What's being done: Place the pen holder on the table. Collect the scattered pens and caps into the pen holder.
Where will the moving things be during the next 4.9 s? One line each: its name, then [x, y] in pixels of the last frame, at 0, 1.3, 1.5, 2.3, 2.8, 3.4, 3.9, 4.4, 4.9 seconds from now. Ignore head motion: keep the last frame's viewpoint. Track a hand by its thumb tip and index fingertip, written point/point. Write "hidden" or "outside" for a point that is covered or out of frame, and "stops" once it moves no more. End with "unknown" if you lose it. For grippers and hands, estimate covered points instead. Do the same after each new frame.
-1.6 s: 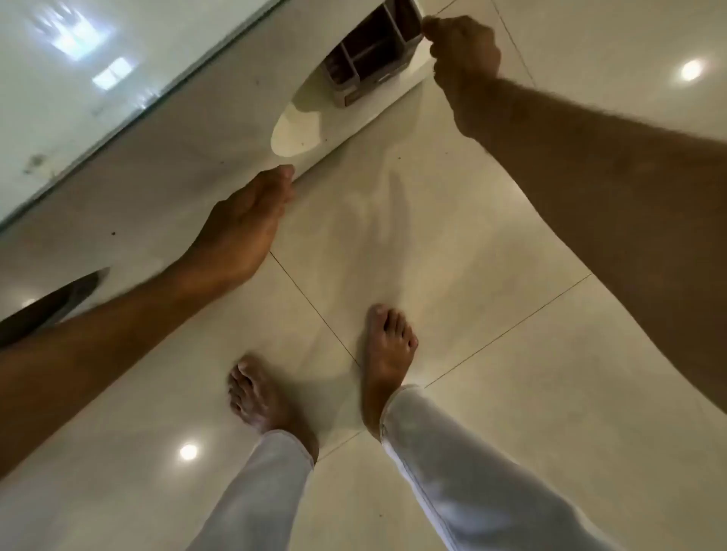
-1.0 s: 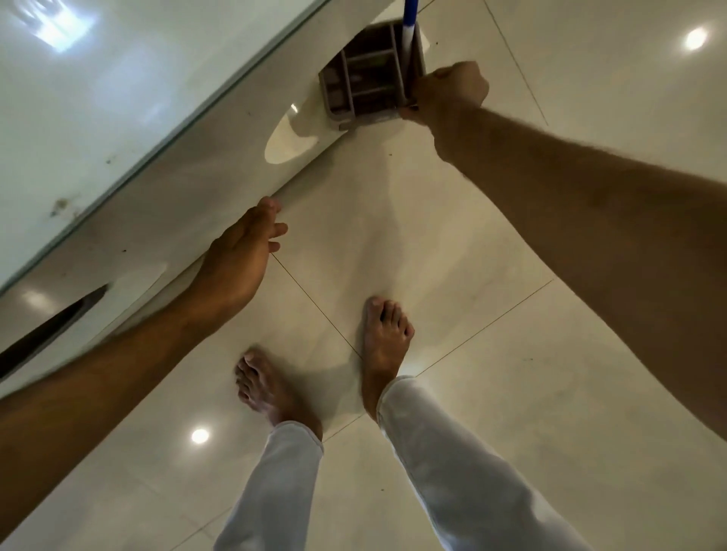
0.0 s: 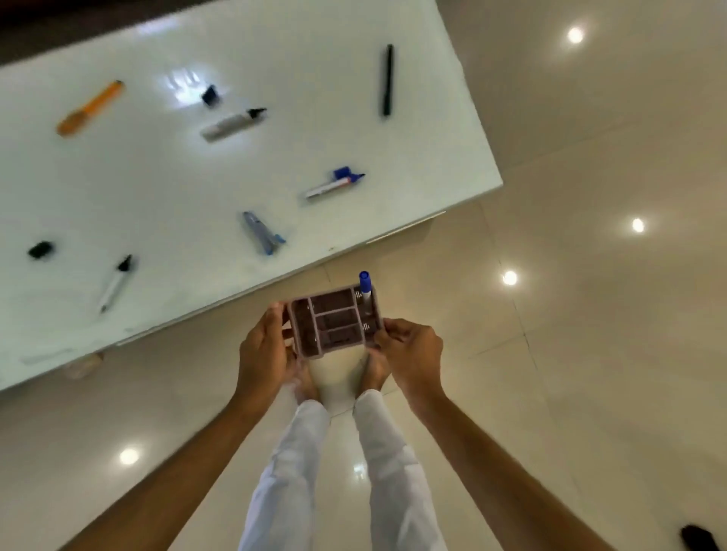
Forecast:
brown pen holder: [334, 322] [184, 181] [190, 180] stops
small blue and silver stapler: [262, 233] [262, 233] [262, 233] [244, 210] [150, 161] [186, 166] [191, 158] [164, 176] [164, 176]
white marker with black tip: [116, 284] [116, 284] [154, 308] [280, 325] stops
left hand: [273, 305]/[297, 305] [79, 169]/[124, 174] [101, 186]/[119, 184] [68, 248]/[90, 248] [54, 265]/[84, 267] [62, 292]/[91, 293] [24, 309]/[58, 301] [50, 364]/[81, 356] [115, 461]/[145, 447]
right hand: [372, 331]/[370, 324] [230, 185]/[223, 175] [240, 200]/[259, 193] [237, 202]/[254, 208] [121, 151]/[155, 154] [147, 161]/[178, 160] [155, 158]/[184, 150] [215, 206]/[210, 198] [290, 357]/[281, 355]

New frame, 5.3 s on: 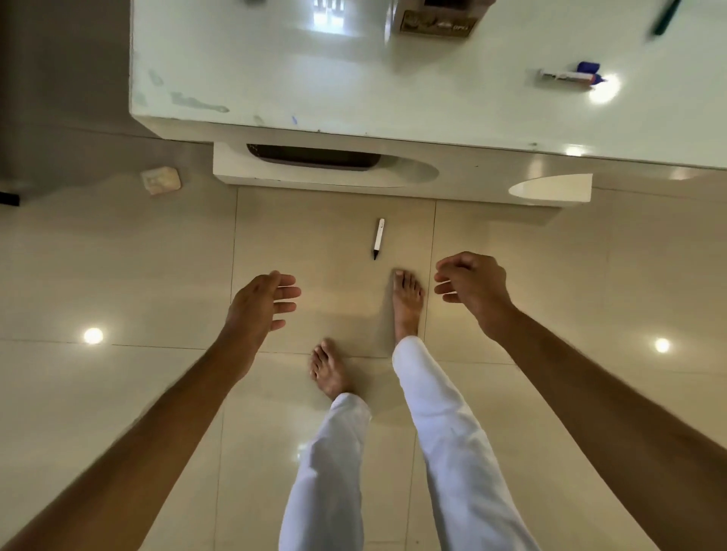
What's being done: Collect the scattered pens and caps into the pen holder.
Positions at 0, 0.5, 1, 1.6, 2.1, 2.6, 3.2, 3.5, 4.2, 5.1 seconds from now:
white marker with black tip: [378, 239] [382, 241] [376, 254] [382, 196] [389, 9] outside outside outside outside outside
left hand: [274, 273]/[293, 282] [281, 255]/[294, 258] [273, 277]/[288, 280] [256, 216]/[280, 221] [239, 20]/[254, 31] outside outside outside outside outside
right hand: [445, 272]/[438, 272] [376, 236]/[390, 231] [371, 243]/[378, 254] [404, 198]/[391, 198] outside outside outside outside outside outside

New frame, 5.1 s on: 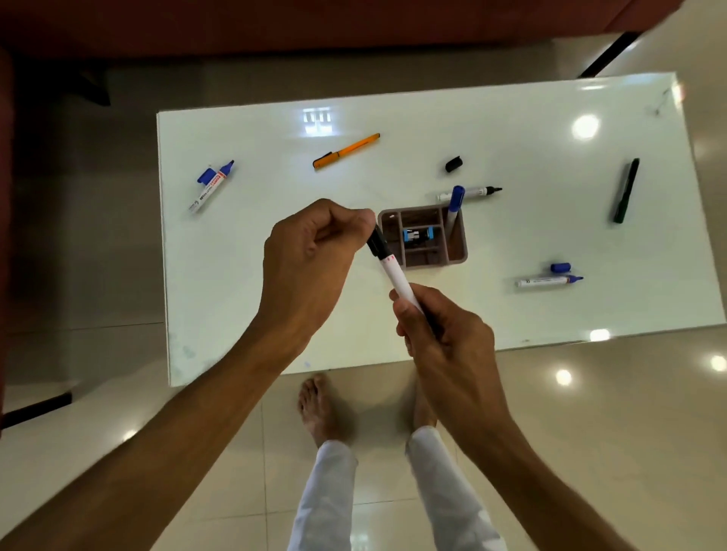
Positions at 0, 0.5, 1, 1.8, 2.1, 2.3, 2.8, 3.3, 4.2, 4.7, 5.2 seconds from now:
white marker with black tip: [400, 279] [409, 264] [460, 177] [427, 190] [418, 207] [424, 216] stops
black marker cap: [378, 242] [385, 230] [484, 158] [448, 159] [443, 187] [440, 203] stops
orange pen: [346, 151] [346, 151] [346, 151] [346, 151] [346, 151] [346, 151] [346, 151] [322, 169] [391, 206] hidden hidden
left hand: [362, 217]/[364, 230] [363, 204]/[367, 199] [276, 284]/[268, 278] [283, 277]/[283, 278] [281, 276]/[281, 277] [278, 273]/[280, 274] [217, 262]/[226, 261] [165, 286]/[174, 285] [251, 238]/[269, 240] [178, 259]/[192, 264] [104, 289]/[120, 290]
right hand: [402, 300]/[397, 295] [416, 273]/[417, 272] [454, 176]/[447, 196] [427, 183]/[437, 198] [419, 181]/[425, 190] [419, 165]/[420, 177] [335, 198]/[321, 174] [320, 172]/[318, 162] [383, 189]/[391, 181] [260, 201]/[249, 186] [212, 208]/[195, 193]

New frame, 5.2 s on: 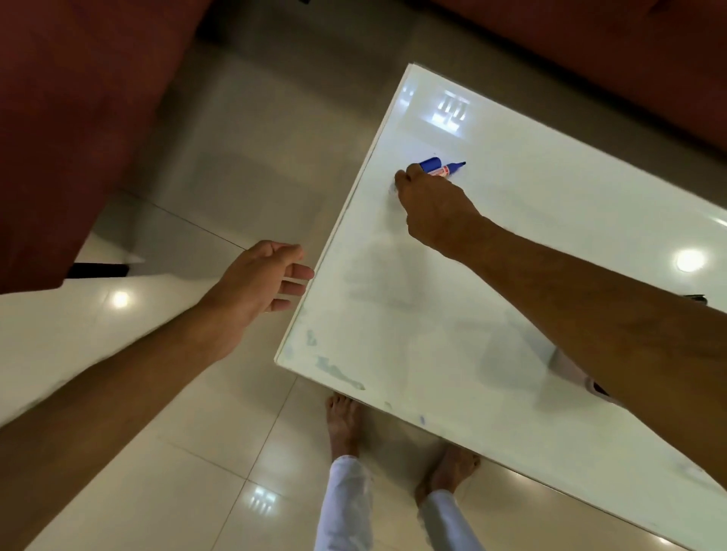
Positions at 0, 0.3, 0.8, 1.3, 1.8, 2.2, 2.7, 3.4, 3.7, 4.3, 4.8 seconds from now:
white marker with blue tip: [438, 174] [492, 179] [618, 192] [671, 305] outside outside outside outside outside outside [698, 414]
blue marker cap: [429, 164] [429, 164] [429, 164] [435, 191] [588, 364] [708, 441] outside outside [723, 484] outside outside
left hand: [294, 247]/[303, 252] [299, 244]/[309, 254] [413, 187]/[408, 182] [443, 192]/[445, 180] [628, 354]/[633, 362] outside outside outside outside [685, 412]/[663, 426] [711, 401]/[721, 432]
right hand: [423, 206]/[410, 178] [450, 219]/[442, 223] [638, 201]/[640, 207] [663, 345]/[658, 315] outside outside outside outside outside outside outside

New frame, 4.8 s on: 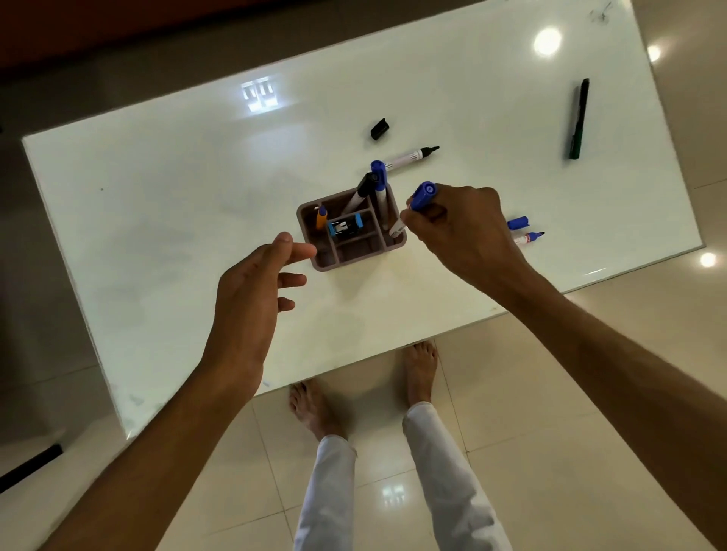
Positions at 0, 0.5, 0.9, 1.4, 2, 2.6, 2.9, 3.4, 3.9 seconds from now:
white marker with blue tip: [406, 219] [384, 215] stops
blue marker cap: [424, 195] [388, 190] stops
white marker with black tip and black label: [407, 159] [407, 159] [392, 168] [512, 133] [555, 151] [480, 171] [418, 218] [372, 239] [352, 248]
black marker cap: [379, 130] [379, 130] [379, 130] [379, 130] [376, 137] [388, 163] [338, 200] [297, 216] [325, 242]
left hand: [275, 239]/[309, 251] [289, 238]/[317, 245] [264, 201]/[287, 210] [353, 115]/[345, 114] [390, 145]/[384, 139] [392, 156]/[392, 145] [322, 189]/[331, 195] [271, 202]/[281, 216] [294, 230]/[305, 233]
right hand: [408, 208]/[416, 212] [455, 234]/[450, 230] [420, 165]/[412, 162] [524, 124]/[521, 125] [571, 151]/[579, 147] [499, 162]/[487, 165] [421, 209]/[417, 218] [368, 231]/[364, 241] [349, 244]/[350, 254]

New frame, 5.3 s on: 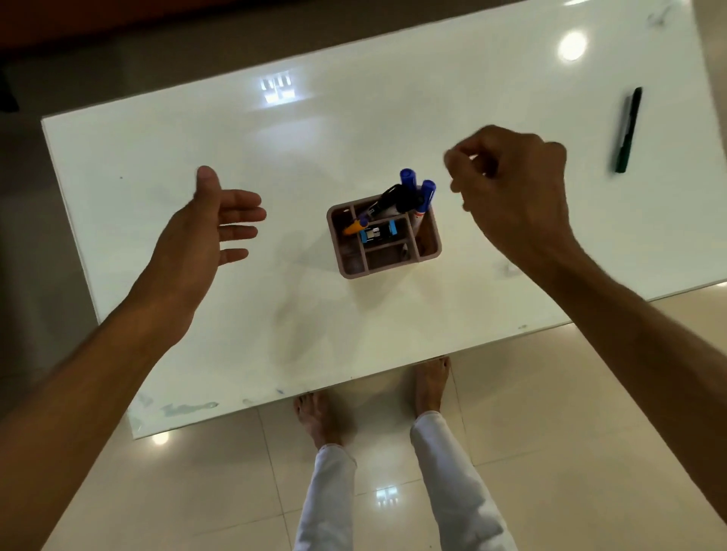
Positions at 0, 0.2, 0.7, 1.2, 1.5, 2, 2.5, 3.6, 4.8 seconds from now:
white marker with blue tip: [555, 258] [555, 258] [555, 258] [555, 255] [682, 243] [683, 291] [656, 251] [534, 317] [452, 229]
blue marker cap: [555, 238] [555, 238] [555, 238] [555, 238] [555, 238] [551, 247] [546, 259] [442, 300] [480, 211]
left hand: [200, 170]/[258, 200] [285, 181]/[310, 200] [427, 137]/[440, 138] [518, 138]/[524, 150] [569, 183]/[558, 185] [509, 259]/[532, 246] [574, 265]/[567, 239] [425, 288]/[435, 287] [305, 222]/[336, 259]
right hand: [456, 150]/[451, 165] [502, 238]/[497, 246] [582, 280]/[578, 260] [565, 262]/[570, 255] [682, 249]/[686, 249] [692, 291]/[670, 285] [676, 260]/[654, 249] [509, 322]/[495, 310] [457, 220]/[456, 228]

